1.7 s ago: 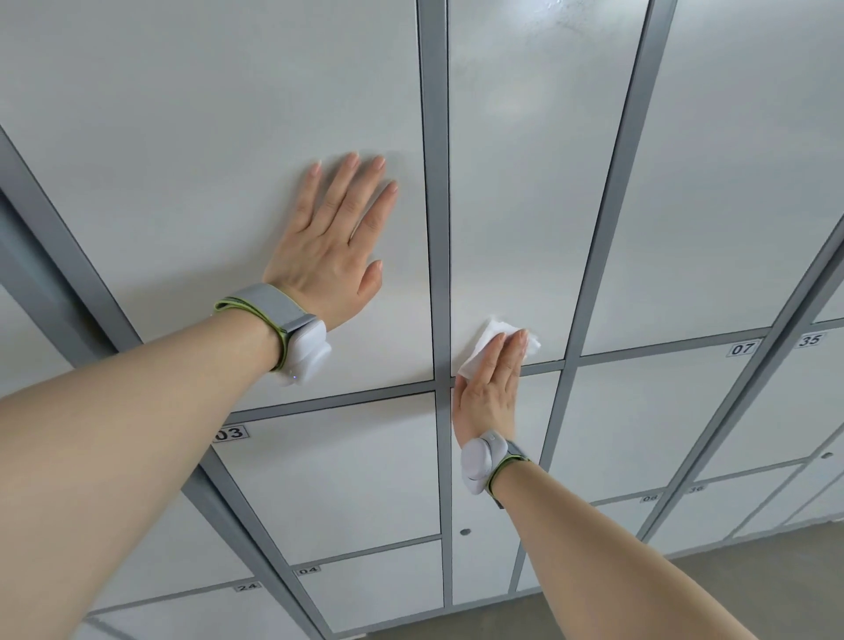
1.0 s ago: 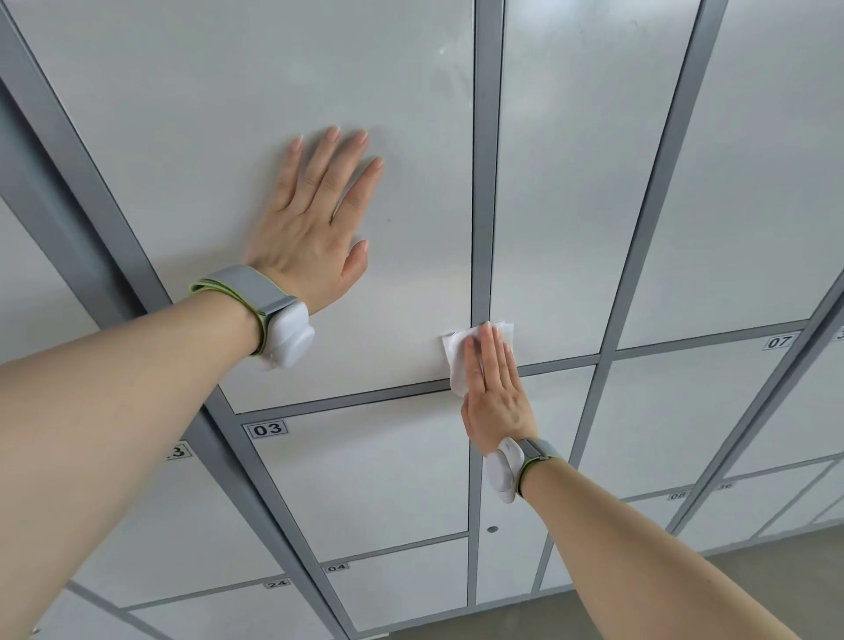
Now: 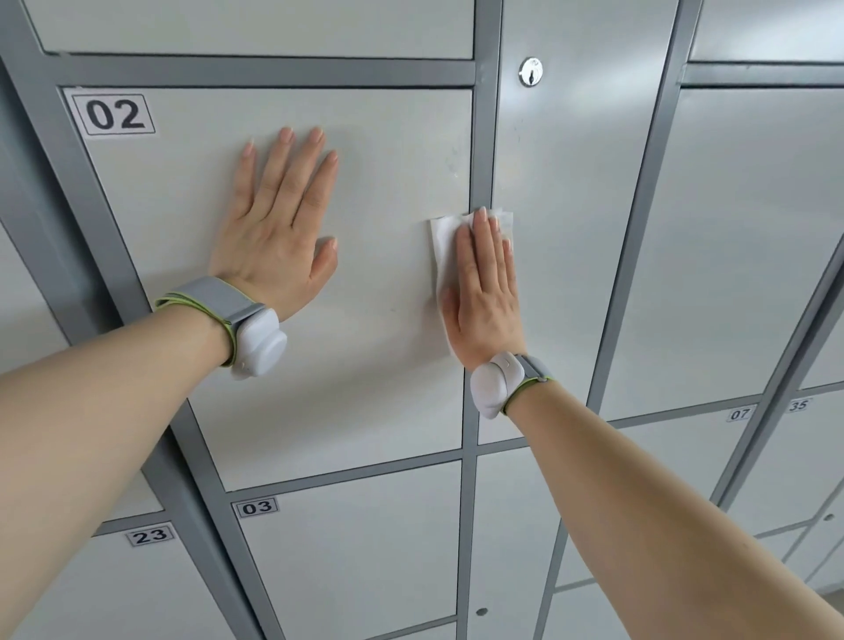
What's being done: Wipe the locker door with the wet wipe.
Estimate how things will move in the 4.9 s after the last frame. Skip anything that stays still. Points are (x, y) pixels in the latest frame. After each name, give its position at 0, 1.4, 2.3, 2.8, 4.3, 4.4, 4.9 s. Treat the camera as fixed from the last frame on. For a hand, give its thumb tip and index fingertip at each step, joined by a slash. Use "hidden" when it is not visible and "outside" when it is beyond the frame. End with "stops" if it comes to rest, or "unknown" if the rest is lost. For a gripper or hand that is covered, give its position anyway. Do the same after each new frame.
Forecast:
white wet wipe: (470, 257) (452, 129) (387, 201) (434, 127) (412, 163) (395, 174) (354, 229)
left hand: (326, 226)/(326, 145) (283, 173)/(252, 87) (218, 178)/(181, 90) stops
right hand: (462, 276)/(470, 226) (439, 139)/(449, 81) (380, 224)/(368, 173) (419, 157)/(436, 87) (401, 191)/(414, 128) (385, 196)/(394, 140) (345, 253)/(339, 198)

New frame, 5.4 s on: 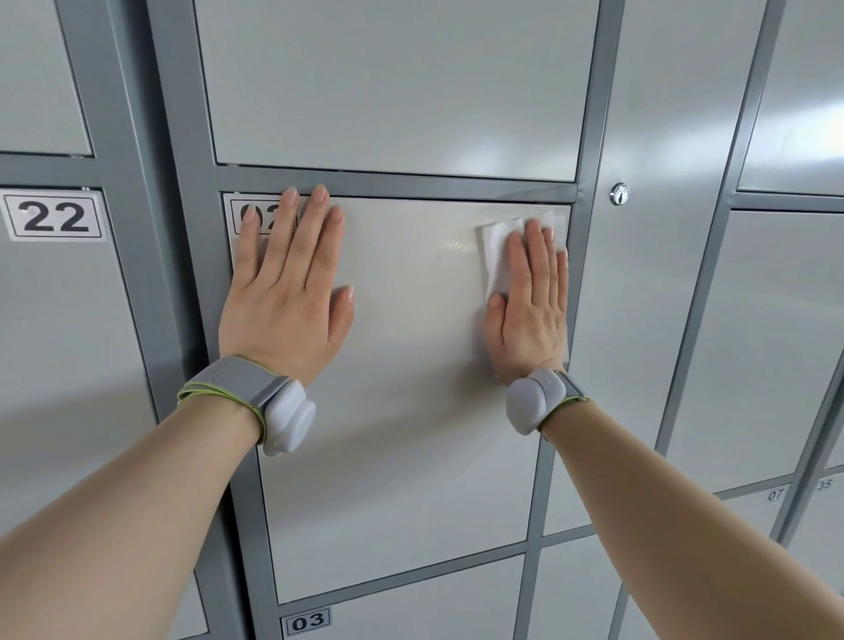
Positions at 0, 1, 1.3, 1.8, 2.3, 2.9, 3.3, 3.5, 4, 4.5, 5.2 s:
white wet wipe: (521, 264) (427, 310) (459, 282) (491, 235) (425, 268) (412, 303) (444, 276) (474, 240) (426, 242) (374, 305) (463, 236)
left hand: (338, 273)/(323, 199) (339, 276)/(324, 200) (338, 277)/(325, 202) (339, 280)/(326, 203) (336, 281)/(326, 206) (251, 261)/(222, 176) (250, 263)/(225, 182) (250, 264)/(223, 184) (247, 264)/(224, 183) stops
right hand: (510, 285)/(524, 233) (424, 335)/(415, 284) (449, 306)/(449, 254) (474, 254)/(491, 196) (413, 287)/(414, 235) (410, 329)/(391, 276) (438, 292)/(435, 236) (458, 264)/(467, 206) (409, 266)/(416, 206) (373, 331)/(354, 280) (447, 261)/(461, 203)

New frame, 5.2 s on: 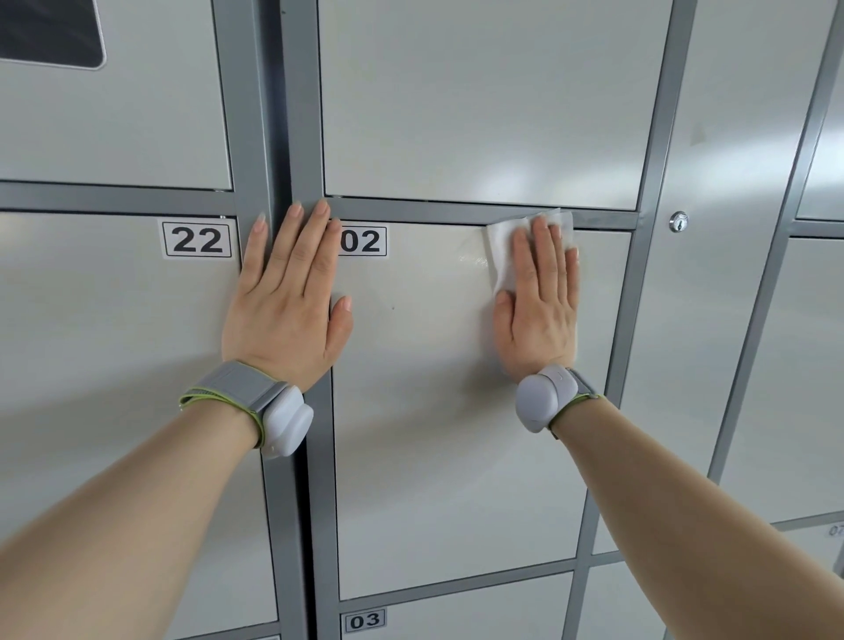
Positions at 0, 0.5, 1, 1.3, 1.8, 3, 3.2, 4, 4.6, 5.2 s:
white wet wipe: (529, 259) (442, 277) (423, 326) (458, 327) (485, 264) (419, 326) (448, 293) (374, 257) (360, 331) (366, 256)
left hand: (337, 283)/(323, 213) (336, 283)/(323, 210) (314, 278)/(292, 199) (310, 277)/(280, 199) (314, 279)/(280, 201) (311, 281)/(281, 206) (306, 280)/(275, 201) (244, 265)/(204, 183) (237, 264)/(202, 184) (236, 265)/(202, 182)
right hand: (513, 282)/(528, 228) (430, 301)/(426, 251) (422, 347)/(397, 304) (452, 346)/(435, 300) (470, 285)/(475, 230) (418, 346)/(398, 297) (440, 312)/(439, 255) (362, 284)/(357, 229) (361, 356)/(333, 309) (351, 284)/(351, 228)

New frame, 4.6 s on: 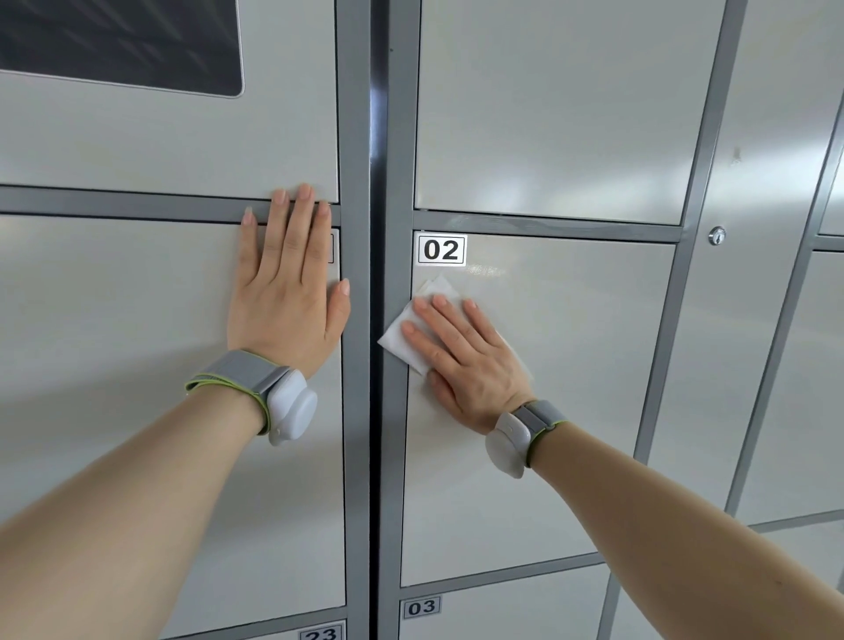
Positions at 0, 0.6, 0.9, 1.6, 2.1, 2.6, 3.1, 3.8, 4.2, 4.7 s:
white wet wipe: (434, 333) (443, 264) (427, 291) (429, 375) (483, 338) (428, 363) (427, 412) (526, 399) (546, 370) (463, 391)
left hand: (335, 269)/(311, 198) (333, 270)/(312, 196) (336, 271)/(314, 197) (332, 272)/(313, 201) (331, 272)/(311, 199) (330, 274)/(312, 201) (341, 283)/(323, 210) (388, 349)/(377, 286) stops
right hand: (433, 355)/(411, 312) (430, 289)/(429, 239) (419, 317)/(406, 270) (426, 396)/(406, 353) (464, 356)/(470, 308) (419, 385)/(407, 339) (424, 433)/(401, 392) (507, 415)/(524, 370) (522, 388)/(548, 346) (451, 412)/(451, 364)

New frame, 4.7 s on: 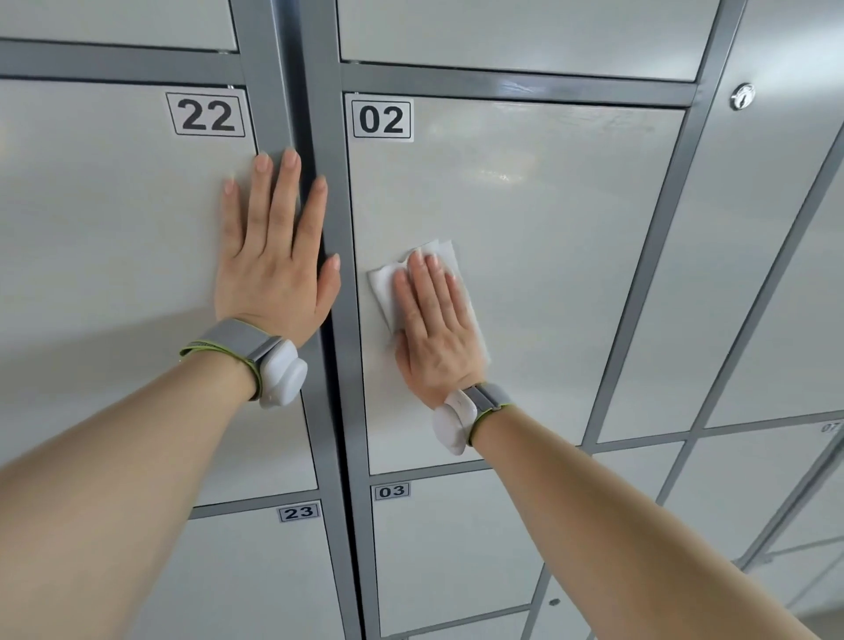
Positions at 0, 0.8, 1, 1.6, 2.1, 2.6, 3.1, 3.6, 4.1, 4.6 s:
white wet wipe: (422, 293) (517, 310) (557, 304) (510, 282) (459, 319) (540, 338) (565, 322) (483, 339) (542, 371) (559, 342)
right hand: (409, 316)/(407, 263) (493, 327)/(518, 281) (526, 319)/(565, 279) (479, 299)/(514, 256) (439, 336)/(453, 288) (508, 346)/(547, 312) (527, 328)/(570, 299) (459, 353)/(478, 310) (514, 378)/(541, 342) (525, 343)/(568, 312)

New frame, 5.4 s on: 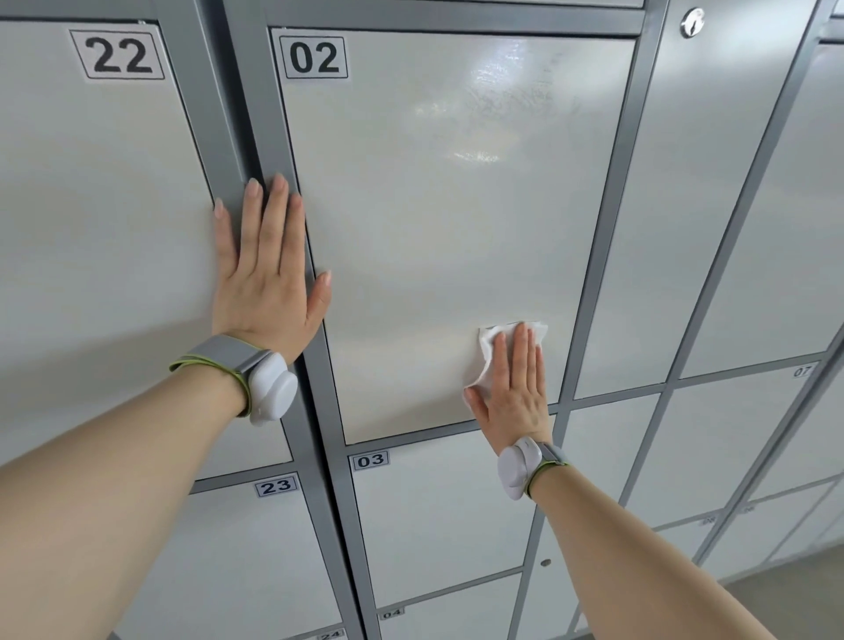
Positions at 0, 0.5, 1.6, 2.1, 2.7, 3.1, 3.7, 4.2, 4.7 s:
white wet wipe: (508, 359) (551, 326) (535, 377) (543, 330) (537, 382) (510, 388) (486, 357) (485, 399) (472, 320)
right hand: (473, 375)/(505, 330) (514, 337)/(558, 296) (508, 386)/(544, 353) (509, 340)/(551, 312) (507, 407)/(546, 370) (476, 411)/(511, 372) (466, 375)/(489, 325) (460, 417)/(486, 372) (448, 340)/(468, 293)

